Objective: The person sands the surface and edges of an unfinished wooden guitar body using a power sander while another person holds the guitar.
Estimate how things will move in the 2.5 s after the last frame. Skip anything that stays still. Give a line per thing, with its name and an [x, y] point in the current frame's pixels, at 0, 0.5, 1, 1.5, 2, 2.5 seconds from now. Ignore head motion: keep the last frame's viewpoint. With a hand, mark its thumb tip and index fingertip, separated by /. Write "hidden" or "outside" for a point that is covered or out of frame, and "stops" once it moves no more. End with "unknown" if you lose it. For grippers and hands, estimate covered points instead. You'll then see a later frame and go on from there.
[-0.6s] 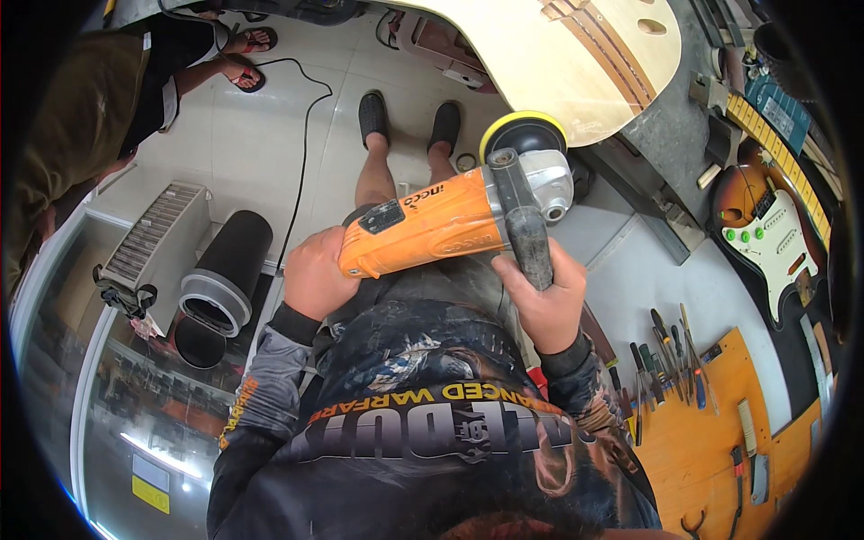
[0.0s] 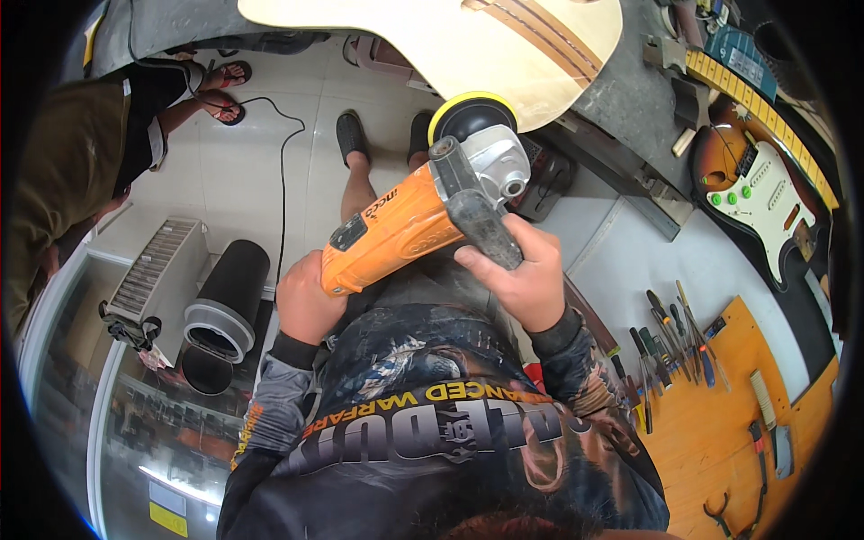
orange power sander with yellow-rimmed pad: [432, 205] [431, 199] [410, 198] [413, 196] [428, 188] [299, 124]
left hand: [356, 271]/[332, 263] [359, 276]/[338, 268] [344, 301]/[335, 284] [346, 296]/[337, 282] [348, 292]/[340, 272] [255, 277]/[246, 264]
right hand: [461, 249]/[476, 224] [463, 250]/[484, 219] [447, 273]/[470, 237] [461, 259]/[481, 235] [485, 244]/[498, 221] [282, 168]/[330, 161]

